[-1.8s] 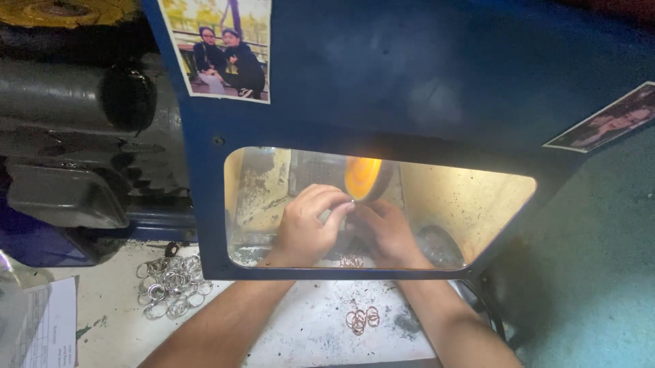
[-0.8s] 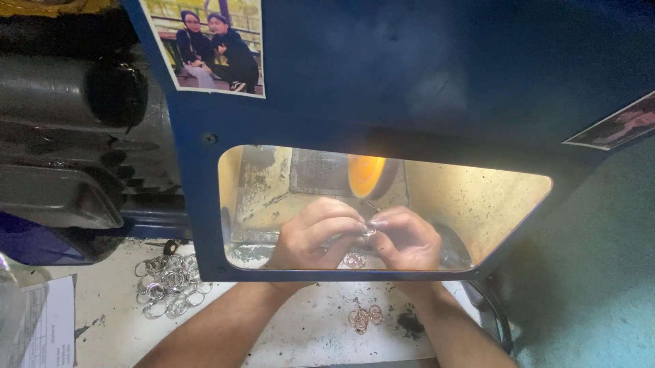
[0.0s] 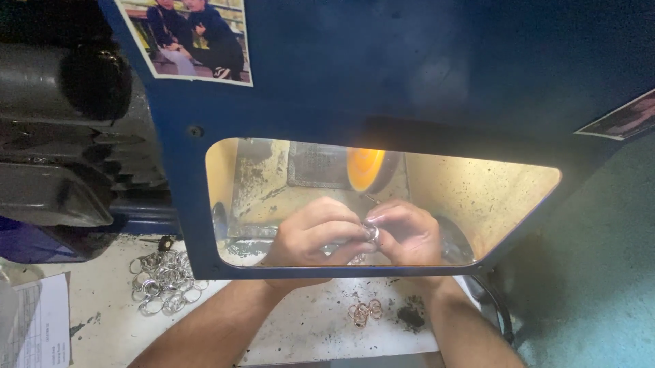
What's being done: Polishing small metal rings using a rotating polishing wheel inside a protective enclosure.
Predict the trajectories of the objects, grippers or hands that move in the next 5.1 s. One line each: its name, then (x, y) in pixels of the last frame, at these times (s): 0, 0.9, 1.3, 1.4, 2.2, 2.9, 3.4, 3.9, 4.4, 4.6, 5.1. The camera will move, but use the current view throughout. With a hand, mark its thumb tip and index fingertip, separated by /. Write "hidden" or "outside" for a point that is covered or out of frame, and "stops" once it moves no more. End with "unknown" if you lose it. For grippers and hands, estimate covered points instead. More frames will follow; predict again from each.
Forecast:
small rose-gold ring: (372, 233) (360, 215) (362, 198) (362, 198) (365, 200) (365, 201) (361, 199) (365, 201) (366, 200) (360, 198) (365, 202)
left hand: (376, 240)/(368, 237) (356, 214)/(359, 210) (359, 209)/(361, 202) (356, 206)/(360, 200) (360, 208)/(363, 201) (360, 208)/(364, 202) (358, 205)/(362, 200) (361, 210)/(363, 203) (360, 209)/(364, 204) (356, 205)/(358, 201) (359, 208)/(364, 203)
right hand: (374, 229)/(372, 221) (364, 224)/(365, 212) (362, 204)/(364, 198) (362, 202)/(362, 197) (362, 202)/(366, 198) (363, 207)/(366, 201) (362, 201)/(365, 195) stops

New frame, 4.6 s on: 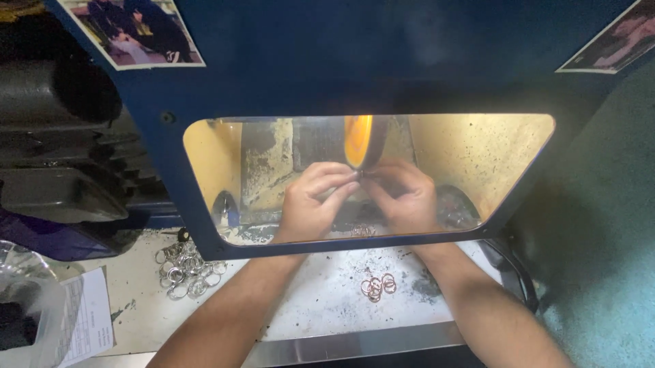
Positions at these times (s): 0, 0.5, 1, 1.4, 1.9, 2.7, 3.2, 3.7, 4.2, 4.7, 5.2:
small rose-gold ring: (359, 175) (364, 178) (362, 176) (364, 179) (364, 178) (362, 175) (366, 179) (368, 175) (361, 191) (357, 173) (359, 212)
left hand: (355, 182)/(356, 178) (358, 185)/(362, 179) (358, 183)/(360, 177) (360, 186)/(362, 181) (359, 183)/(362, 178) (359, 185)/(361, 179) (362, 187)/(365, 182) (363, 185)/(365, 180) (358, 192)/(359, 179) (356, 176)/(355, 171) (350, 196)/(349, 200)
right hand: (362, 177)/(364, 171) (364, 178)/(366, 173) (365, 180)/(367, 172) (364, 181)/(367, 176) (363, 183)/(365, 174) (363, 182)/(364, 175) (366, 183)/(368, 176) (365, 181)/(370, 174) (364, 195)/(367, 186) (357, 174)/(357, 175) (364, 234)/(365, 227)

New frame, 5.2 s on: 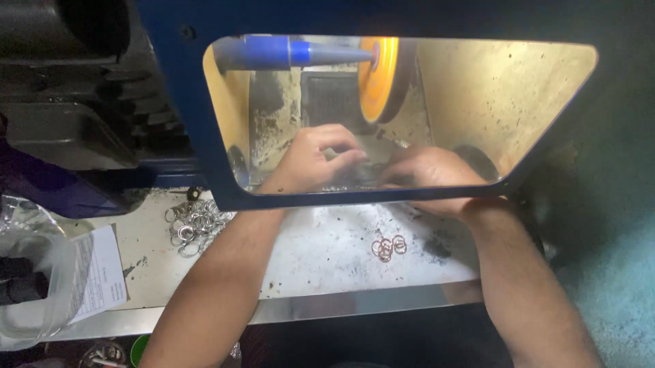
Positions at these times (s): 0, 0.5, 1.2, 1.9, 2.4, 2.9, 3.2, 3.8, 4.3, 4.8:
small rose-gold ring: (372, 172) (373, 212) (372, 221) (380, 211) stops
small rose-gold ring: (399, 247) (399, 247) (399, 247) (399, 247) (399, 247) (392, 264) (400, 250) (368, 191) (366, 198) (370, 190)
left hand: (365, 153)/(363, 158) (365, 147)/(365, 155) (363, 145)/(367, 155) (363, 142)/(363, 150) (366, 151)/(366, 153) (365, 153)/(365, 157) (367, 152)/(366, 152) (364, 187)/(372, 177) (362, 200)/(370, 190) (368, 205)/(367, 198)
right hand: (377, 194)/(378, 188) (374, 206)/(373, 199) (370, 223)/(359, 212) (392, 214)/(392, 197) (383, 264)/(382, 231) (389, 270)/(387, 250) (402, 252)/(398, 240) (370, 197)/(372, 185) (369, 203)/(364, 195) (374, 198)/(367, 199)

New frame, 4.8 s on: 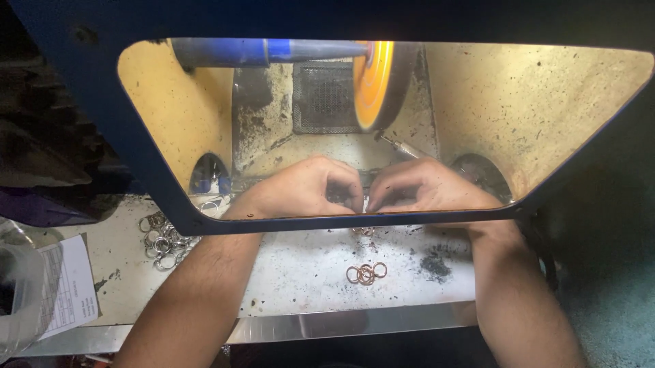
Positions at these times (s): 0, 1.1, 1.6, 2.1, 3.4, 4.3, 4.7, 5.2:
small rose-gold ring: (365, 205) (368, 154) (362, 139) (362, 132) (370, 142) (368, 141) (361, 131) (365, 139)
left hand: (363, 221)/(362, 213) (365, 166)/(364, 152) (357, 142)/(361, 135) (357, 131)/(362, 127) (361, 146)/(364, 140) (361, 139)/(366, 136) (354, 129)/(358, 130) (355, 137)/(361, 135)
right hand: (369, 218)/(361, 217) (372, 158)/(376, 146) (361, 135)/(365, 124) (358, 130)/(365, 129) (368, 145)/(373, 139) (367, 146)/(370, 142) (352, 135)/(360, 134) (363, 144)/(364, 144)

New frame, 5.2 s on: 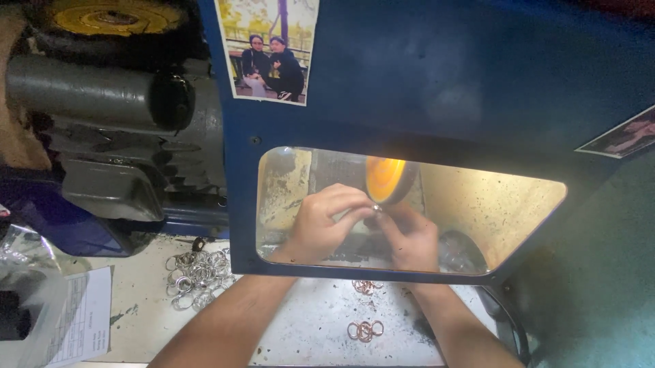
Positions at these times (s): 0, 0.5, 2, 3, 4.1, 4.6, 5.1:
small rose-gold ring: (377, 209) (377, 207) (379, 218) (382, 231) (379, 209) stops
left hand: (371, 206)/(376, 205) (373, 204)/(377, 202) (376, 215)/(381, 214) (380, 226)/(383, 225) (376, 212)/(379, 208) stops
right hand: (374, 212)/(373, 212) (373, 211)/(376, 211) (385, 223)/(384, 216) (383, 241)/(388, 234) (375, 213)/(377, 211) stops

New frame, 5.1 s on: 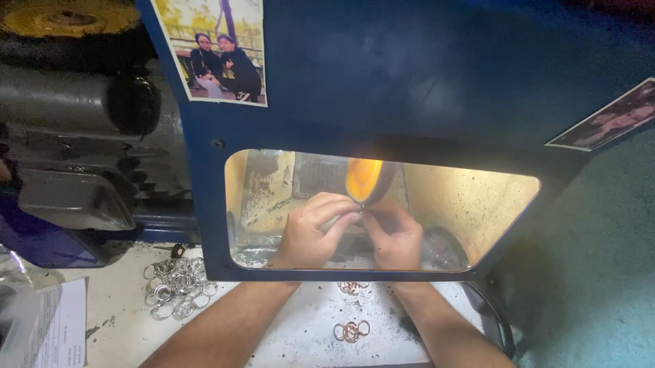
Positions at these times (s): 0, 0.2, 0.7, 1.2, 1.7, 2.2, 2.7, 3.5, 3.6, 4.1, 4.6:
small rose-gold ring: (362, 206) (370, 218) (364, 218) (363, 219) (360, 206) (363, 209) (365, 209) (363, 207) (362, 208) (361, 207) (366, 210)
left hand: (359, 214)/(360, 210) (370, 229)/(370, 223) (364, 227)/(362, 218) (358, 218)/(357, 206) (356, 213)/(360, 207) (359, 217)/(363, 209) (360, 217)/(364, 211) (358, 215)/(362, 211) (357, 217)/(360, 213) (356, 212)/(358, 208) (356, 217)/(361, 213)
right hand: (359, 211)/(361, 208) (366, 223)/(372, 221) (360, 233)/(362, 221) (360, 226)/(365, 219) (358, 210)/(361, 208) (360, 214)/(364, 211) (364, 211)/(366, 209) (365, 209)/(366, 209) (363, 210)/(362, 211) stops

